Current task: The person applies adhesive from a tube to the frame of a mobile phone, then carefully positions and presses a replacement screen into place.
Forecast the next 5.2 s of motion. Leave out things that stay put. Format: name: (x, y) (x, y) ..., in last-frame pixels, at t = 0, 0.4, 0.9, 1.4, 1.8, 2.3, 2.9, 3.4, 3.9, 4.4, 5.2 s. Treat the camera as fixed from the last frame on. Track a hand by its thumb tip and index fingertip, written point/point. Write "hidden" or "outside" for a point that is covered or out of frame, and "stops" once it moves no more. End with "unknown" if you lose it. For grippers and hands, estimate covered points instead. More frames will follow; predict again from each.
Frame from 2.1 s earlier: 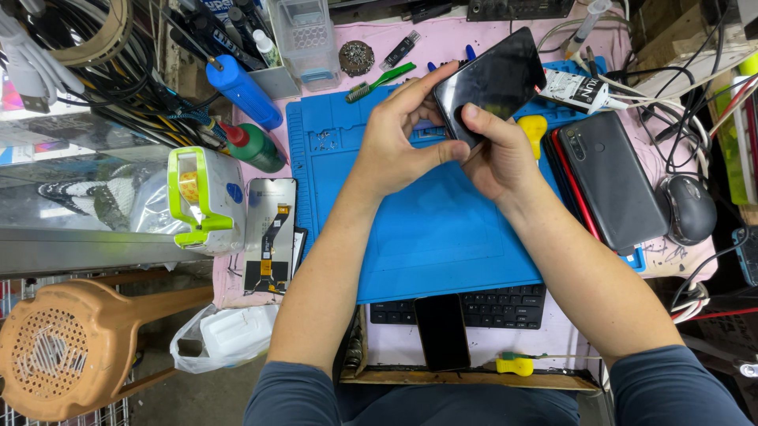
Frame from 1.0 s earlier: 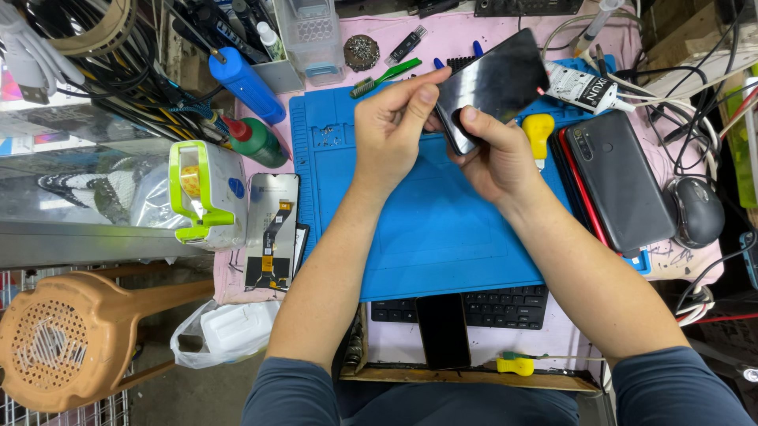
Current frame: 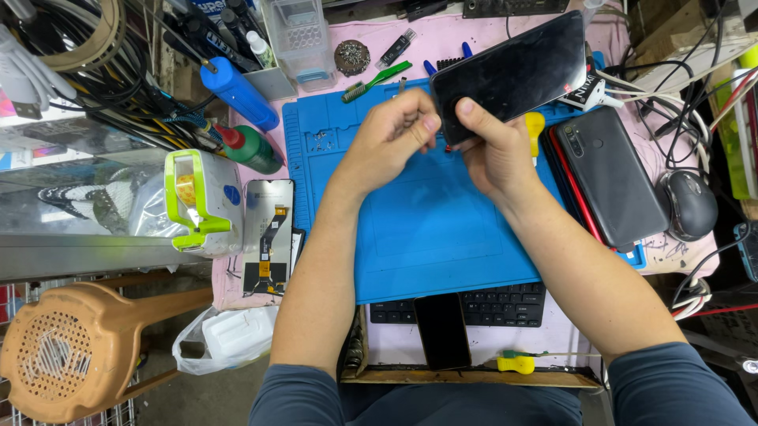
black smartphone with red screen-film tab: (510, 76) (503, 87) (503, 86) (522, 78) (495, 98) (512, 89) (488, 102) (492, 91) (483, 93) stops
left hand: (441, 122)/(435, 132) (436, 101)/(432, 121) (436, 103)/(422, 115) (455, 117)/(448, 104) (414, 91)/(410, 115) (394, 82)/(398, 92) (422, 98)/(418, 125) (431, 107)/(426, 113) (449, 119)/(439, 65) (410, 80)/(426, 80) (399, 81)/(403, 123)
right hand: (465, 103)/(464, 92) (459, 108)/(454, 96) (453, 111)/(454, 94) (467, 101)/(465, 85) (441, 123)/(438, 105) (452, 119)/(453, 99) (445, 125)/(440, 109) (466, 110)/(453, 105) (463, 109)/(446, 104) (446, 119)/(436, 111) (450, 120)/(442, 114)

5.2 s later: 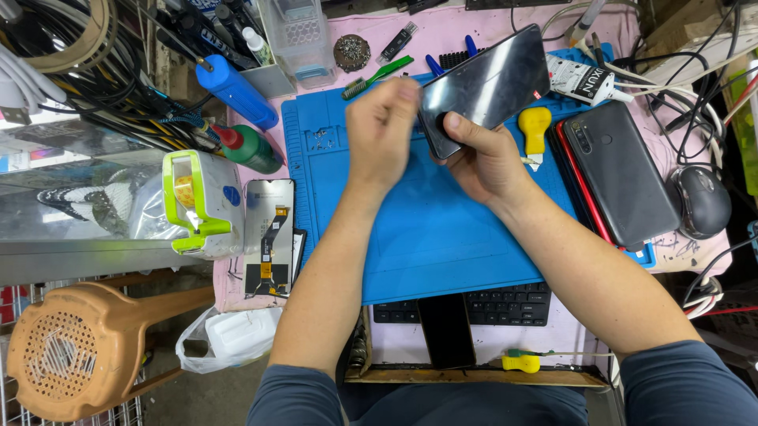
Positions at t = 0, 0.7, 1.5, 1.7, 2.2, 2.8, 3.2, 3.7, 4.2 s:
black smartphone with red screen-film tab: (484, 90) (490, 85) (481, 52) (499, 40) (504, 44) (467, 61) (453, 72) (454, 69) (470, 62)
left hand: (399, 78)/(404, 120) (426, 96)/(417, 123) (418, 76)/(410, 99) (424, 91)/(419, 101) (414, 92)/(400, 38) (431, 113)/(410, 49) (401, 81)/(402, 61) (411, 84)/(406, 54) (369, 73)/(378, 99)
right hand: (451, 117)/(444, 111) (455, 112)/(448, 96) (432, 75)/(439, 50) (442, 79)/(452, 44) (456, 72)/(457, 43) (445, 86)/(434, 76) (436, 90)/(417, 89) (437, 90)/(420, 91) (419, 112)/(415, 78)

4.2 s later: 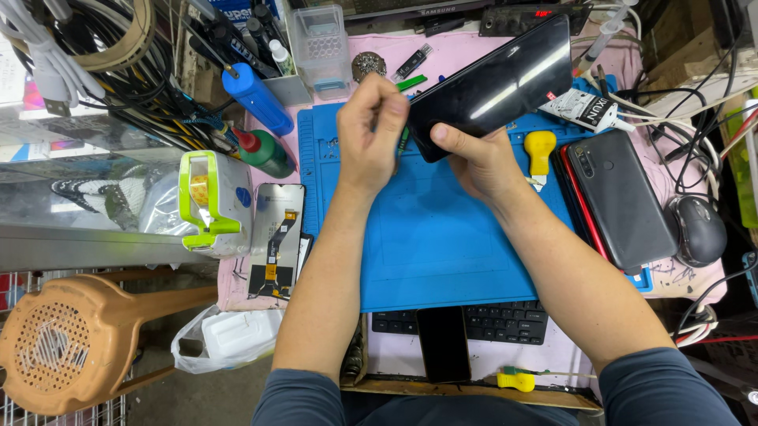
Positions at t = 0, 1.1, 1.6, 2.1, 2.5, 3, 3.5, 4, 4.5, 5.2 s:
black smartphone with red screen-film tab: (491, 88) (437, 127) (447, 112) (489, 90) (473, 88) (434, 136) (439, 129) (466, 106) (471, 114) (466, 123)
left hand: (394, 91)/(399, 115) (411, 95)/(391, 130) (415, 103)/(391, 134) (429, 134)/(415, 138) (430, 116)/(428, 108) (405, 94)/(397, 124) (412, 96)/(397, 129) (385, 92)/(400, 87) (439, 134)/(412, 150) (438, 125)/(424, 154)
right hand: (438, 130)/(436, 98) (404, 181)/(409, 126) (413, 160)/(422, 113) (438, 138)/(448, 104) (451, 119)/(451, 91) (417, 160)/(416, 126) (419, 149)/(419, 119) (460, 115)/(445, 100) (459, 131)/(451, 111) (457, 119)/(451, 109)

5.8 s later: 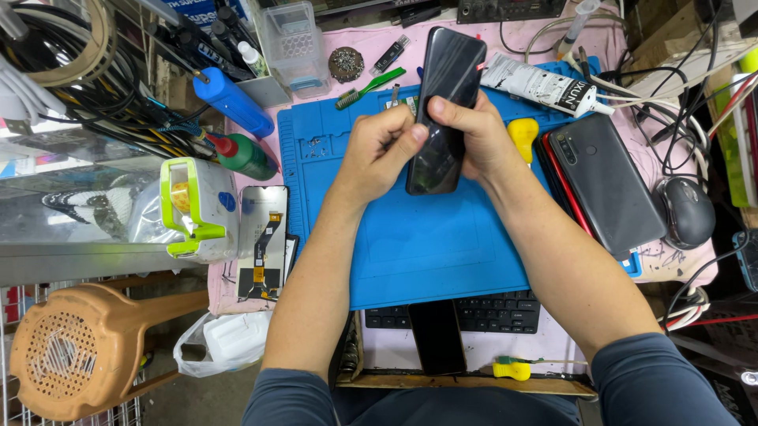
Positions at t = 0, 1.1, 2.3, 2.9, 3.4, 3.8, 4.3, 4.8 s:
black smartphone with red screen-film tab: (445, 111) (436, 112) (431, 124) (417, 131) (449, 99) (403, 164) (458, 99) (408, 145)
left hand: (424, 129)/(399, 148) (394, 124)/(385, 129) (403, 112)/(404, 147) (391, 104)/(393, 122) (420, 134)/(391, 154) (361, 90)/(361, 123) (435, 156)/(428, 162) (365, 88)/(377, 67)
right hand: (435, 103)/(432, 94) (424, 102)/(419, 95) (419, 116)/(411, 100) (403, 129)/(399, 111) (447, 83)/(439, 78) (387, 163)/(384, 133) (459, 79)/(450, 80) (392, 142)/(384, 128)

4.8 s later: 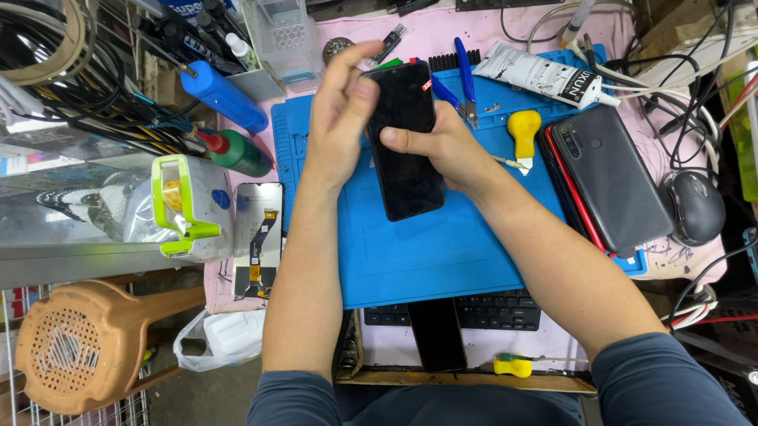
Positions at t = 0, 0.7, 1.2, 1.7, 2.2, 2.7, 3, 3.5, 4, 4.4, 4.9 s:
black smartphone with red screen-film tab: (405, 141) (426, 63) (443, 80) (405, 122) (422, 108) (406, 123) (399, 126) (438, 92) (399, 134) (409, 131) (425, 117)
left hand: (360, 82)/(373, 60) (377, 110)/(366, 55) (413, 129)/(399, 130) (378, 88)/(366, 120) (406, 117)/(382, 127) (370, 83)/(360, 115) (356, 75)/(350, 104) (419, 121)/(391, 139) (343, 65)/(339, 103) (347, 66)/(364, 101) (413, 116)/(380, 139)
right hand: (388, 138)/(381, 124) (469, 61)/(449, 36) (429, 79)/(436, 59) (394, 123)/(392, 95) (412, 104)/(412, 81) (392, 124)/(389, 97) (385, 125)/(383, 95) (430, 84)/(431, 64) (380, 138)/(378, 110) (391, 124)/(386, 98) (415, 97)/(413, 88)

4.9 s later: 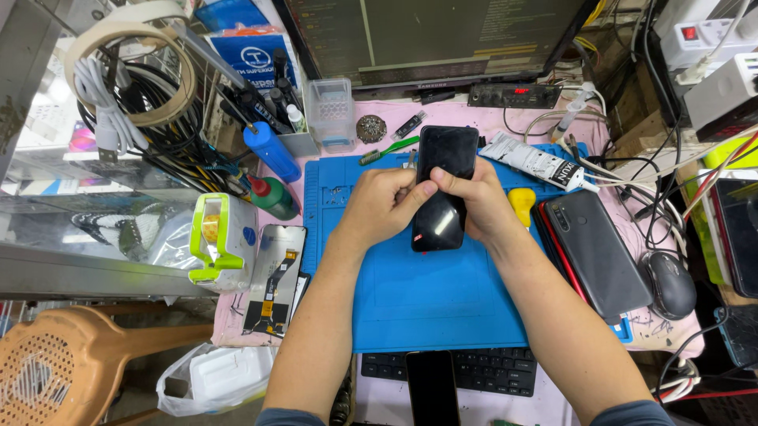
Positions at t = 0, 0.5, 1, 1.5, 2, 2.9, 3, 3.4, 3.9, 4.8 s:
black smartphone with red screen-film tab: (443, 188) (448, 185) (463, 177) (421, 214) (428, 199) (433, 224) (434, 225) (430, 239) (437, 234) (438, 224)
left hand: (434, 186)/(403, 202) (436, 184)/(422, 195) (441, 194)/(421, 207) (396, 153)/(387, 180) (408, 177)/(414, 153) (410, 184)/(402, 194) (410, 186)/(399, 198) (422, 190)/(389, 208) (410, 189)/(383, 205) (401, 211)/(408, 190)
right hand: (437, 171)/(434, 164) (441, 173)/(439, 163) (459, 159)/(456, 153) (409, 203)/(407, 183) (414, 200)/(417, 169) (431, 191)/(431, 189) (429, 192)/(431, 192) (415, 209)/(411, 202) (421, 199)/(421, 199) (428, 192)/(429, 192)

